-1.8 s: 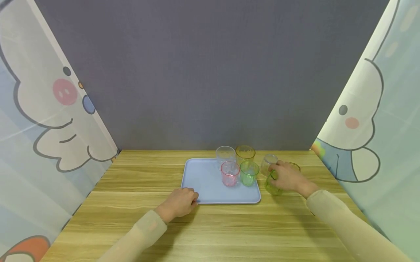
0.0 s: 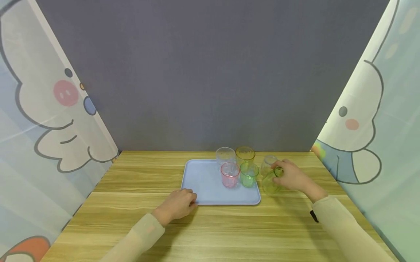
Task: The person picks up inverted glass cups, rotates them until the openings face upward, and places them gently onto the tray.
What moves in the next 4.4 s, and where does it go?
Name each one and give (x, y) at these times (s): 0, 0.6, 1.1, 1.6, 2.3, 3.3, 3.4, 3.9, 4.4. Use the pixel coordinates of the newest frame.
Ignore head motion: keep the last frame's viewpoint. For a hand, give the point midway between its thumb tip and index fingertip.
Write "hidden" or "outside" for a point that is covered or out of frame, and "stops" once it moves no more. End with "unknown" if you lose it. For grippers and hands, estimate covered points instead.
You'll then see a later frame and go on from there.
green glass cup: (272, 181) (271, 178) (269, 177) (264, 176) (251, 176) (234, 179) (233, 179) (225, 182) (221, 185)
left hand: (192, 211) (192, 210) (192, 209) (194, 207) (201, 193) (205, 179) (205, 178) (210, 180) (211, 182)
right hand: (274, 177) (273, 174) (273, 173) (267, 172) (258, 171) (242, 176) (241, 176) (232, 179) (229, 181)

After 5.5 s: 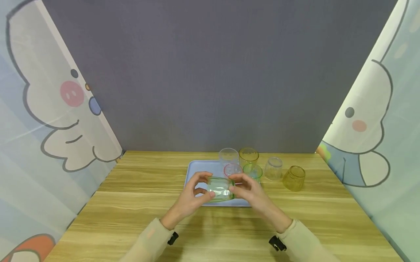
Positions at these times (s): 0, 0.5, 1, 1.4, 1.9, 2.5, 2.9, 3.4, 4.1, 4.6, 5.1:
green glass cup: (221, 189) (221, 190) (219, 190) (214, 190) (209, 189) (205, 188) (203, 187) (202, 186) (201, 185) (200, 183) (199, 179)
left hand: (213, 187) (213, 189) (213, 190) (213, 192) (211, 193) (208, 192) (207, 191) (206, 190) (205, 190) (203, 186) (202, 181)
right hand: (229, 186) (233, 191) (246, 193) (257, 194) (271, 187) (285, 178) (289, 172) (293, 168) (293, 172) stops

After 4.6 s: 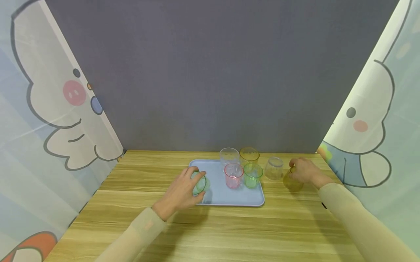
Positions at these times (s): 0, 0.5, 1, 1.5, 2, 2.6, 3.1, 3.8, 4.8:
green glass cup: (200, 183) (200, 178) (199, 173) (196, 167) (194, 160) (193, 156) (193, 155) (194, 157) (194, 159)
left hand: (204, 186) (203, 180) (202, 174) (200, 166) (197, 159) (196, 154) (195, 154) (196, 157) (197, 159)

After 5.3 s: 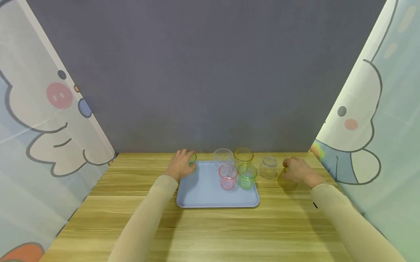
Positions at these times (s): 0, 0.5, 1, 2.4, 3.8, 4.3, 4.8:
amber glass cup: (288, 178) (288, 178) (288, 179) (285, 178) (278, 175) (270, 173) (263, 169)
left hand: (193, 159) (194, 159) (194, 159) (187, 163) (192, 169) (193, 166) (192, 164)
right hand: (287, 174) (287, 174) (287, 173) (289, 174) (285, 173) (279, 169) (275, 166)

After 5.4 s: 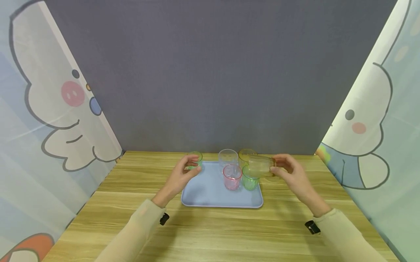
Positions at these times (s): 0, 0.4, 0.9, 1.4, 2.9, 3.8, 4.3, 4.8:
amber glass cup: (261, 167) (255, 168) (249, 171) (244, 172) (229, 173) (222, 176) stops
left hand: (199, 164) (200, 164) (202, 164) (205, 165) (207, 167) (212, 171) stops
right hand: (274, 166) (269, 167) (261, 171) (256, 173) (241, 172) (232, 175) (230, 175) (229, 176)

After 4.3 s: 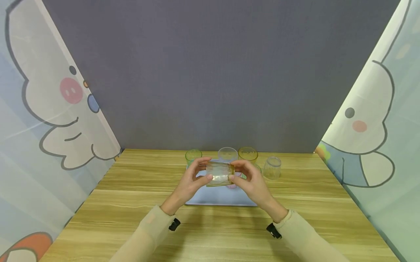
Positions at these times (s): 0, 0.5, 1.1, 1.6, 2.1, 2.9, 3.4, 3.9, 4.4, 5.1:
amber glass cup: (220, 174) (219, 174) (215, 174) (210, 173) (204, 172) (196, 170) (194, 170) (194, 171) stops
left hand: (211, 169) (210, 169) (206, 168) (203, 167) (200, 167) (198, 167) (196, 167) (197, 167) stops
right hand: (230, 174) (229, 174) (236, 174) (252, 169) (260, 165) (267, 159) (269, 157) (270, 155) (271, 158) (271, 161)

